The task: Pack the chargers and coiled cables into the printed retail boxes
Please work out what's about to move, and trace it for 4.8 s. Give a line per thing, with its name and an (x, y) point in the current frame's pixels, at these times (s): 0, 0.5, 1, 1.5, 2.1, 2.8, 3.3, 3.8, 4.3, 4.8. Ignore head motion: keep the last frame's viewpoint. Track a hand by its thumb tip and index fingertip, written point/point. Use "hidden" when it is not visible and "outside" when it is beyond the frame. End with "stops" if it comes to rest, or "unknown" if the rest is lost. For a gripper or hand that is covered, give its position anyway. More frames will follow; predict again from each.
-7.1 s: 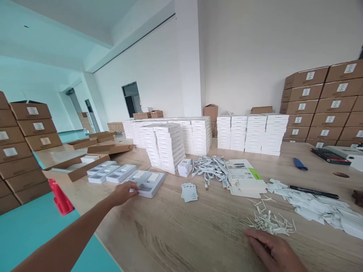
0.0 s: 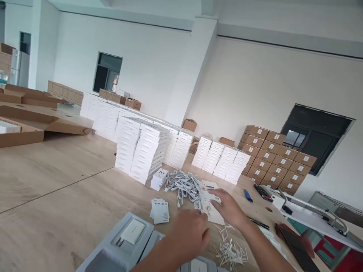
coiled white cable: hidden (197, 199) (199, 212) (208, 216) (208, 215) (204, 206) (202, 213) (206, 210) (205, 209) (203, 217)
left hand: (207, 225)/(205, 226) (189, 196)/(193, 208) (198, 217)/(200, 222) (205, 207)/(205, 221) (205, 207)/(200, 220) (206, 213)/(204, 198) (201, 206)/(203, 204) (200, 209)/(207, 202) (207, 208)/(206, 199) (204, 212)/(203, 207)
right hand: (213, 198)/(208, 193) (197, 185)/(194, 185) (221, 214)/(214, 197) (227, 207)/(219, 206) (215, 206)/(215, 216) (223, 206)/(221, 192) (217, 211)/(213, 214) (214, 204)/(212, 210) (213, 211)/(215, 202) (211, 212)/(210, 213)

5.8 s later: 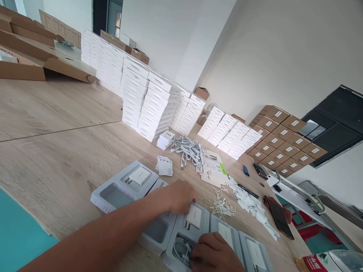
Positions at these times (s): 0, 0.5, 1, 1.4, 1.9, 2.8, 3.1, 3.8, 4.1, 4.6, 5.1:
coiled white cable: hidden (199, 167) (199, 161) (203, 174) (203, 176) (208, 174) (203, 173) (204, 176) (205, 178) (205, 175) (206, 174)
left hand: (186, 211)/(194, 206) (192, 215)/(195, 201) (201, 168)/(199, 169) (208, 175)/(207, 183) (207, 167)/(203, 178) (212, 169)/(204, 180) (204, 181)/(206, 169) (200, 172)/(194, 179) (198, 174)/(195, 175) (199, 176)/(199, 180) (206, 176)/(202, 180)
right hand: (190, 266)/(191, 271) (199, 163)/(197, 157) (200, 164)/(204, 160) (218, 180)/(210, 168) (212, 180)/(210, 188) (209, 177)/(205, 177) (217, 177)/(214, 165) (215, 176)/(213, 182) (215, 173)/(211, 184) (215, 173)/(210, 178) (214, 175)/(217, 167)

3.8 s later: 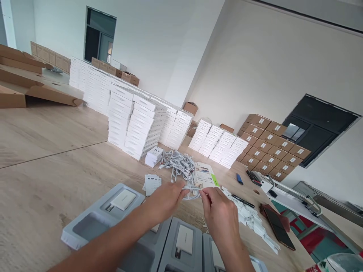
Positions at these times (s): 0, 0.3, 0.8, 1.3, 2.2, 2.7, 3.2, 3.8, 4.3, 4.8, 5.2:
coiled white cable: (192, 193) (193, 194) (192, 192) (193, 190) outside outside outside hidden hidden hidden hidden
coiled white cable: hidden hidden hidden hidden hidden hidden hidden (188, 179) (187, 188) (191, 190) (198, 188)
left hand: (188, 189)/(182, 197) (187, 191)/(184, 192) (187, 193)/(188, 197) (193, 193)/(190, 197) (202, 206)/(200, 207) (200, 209)/(198, 208) (187, 216)/(186, 218) (184, 217)/(180, 219) (176, 163)/(187, 185) (192, 177)/(191, 177) (193, 181)/(195, 194)
right hand: (203, 191)/(203, 198) (201, 189)/(200, 201) (202, 189)/(198, 194) (202, 190)/(205, 182) outside outside (216, 245)/(210, 247) (188, 174)/(187, 175) (209, 187)/(206, 186) (210, 193)/(205, 191) (217, 188)/(213, 187)

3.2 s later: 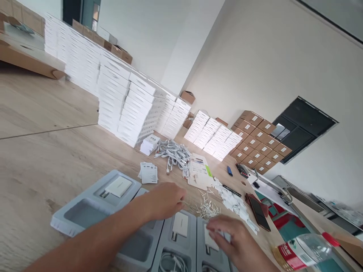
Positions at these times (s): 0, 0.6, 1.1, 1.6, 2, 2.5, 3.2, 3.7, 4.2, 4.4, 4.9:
coiled white cable: hidden (183, 169) (185, 178) (189, 180) (196, 178) (193, 179) (193, 181) (193, 180) (188, 181) stops
left hand: (183, 204)/(181, 206) (180, 205)/(175, 207) (175, 153)/(185, 175) (191, 168)/(189, 167) (193, 171)/(192, 184) (194, 169)/(186, 184) (194, 173)/(190, 184) (194, 181)/(192, 175) (184, 177)/(184, 186) (184, 178)/(184, 185) (187, 179)/(191, 185)
right hand: (210, 230)/(204, 232) (184, 164)/(182, 165) (207, 178)/(204, 177) (207, 183)/(203, 181) (215, 179)/(211, 178) (207, 184)/(203, 188) (199, 182)/(197, 179) (199, 185)/(197, 175) (204, 183)/(199, 188) (198, 182)/(196, 190) (197, 180)/(193, 185)

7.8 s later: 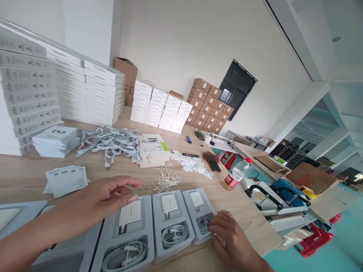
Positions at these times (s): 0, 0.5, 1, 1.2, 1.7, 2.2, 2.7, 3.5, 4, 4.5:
coiled white cable: hidden hidden hidden (127, 159) (110, 172) (129, 178) (123, 180) (150, 164) (165, 155) (136, 169)
coiled white cable: hidden hidden hidden (120, 157) (96, 170) (115, 171) (111, 170) (110, 167) (101, 165) (102, 152)
left hand: (139, 191)/(141, 183) (123, 201)/(120, 212) (117, 207)/(117, 211) (111, 181)/(103, 202) (109, 167)/(120, 164) (120, 170)/(129, 171) (120, 169)/(126, 172) (115, 164)/(126, 166) (104, 159)/(112, 159) (118, 171)/(127, 181)
right hand: (216, 235)/(210, 238) (152, 175)/(146, 175) (119, 152)/(112, 148) (125, 143)/(126, 140) (118, 183)/(116, 184) (140, 169)/(146, 165) (136, 170)/(140, 163) (154, 159)/(157, 149) (169, 152)/(173, 146) (140, 165)/(143, 152)

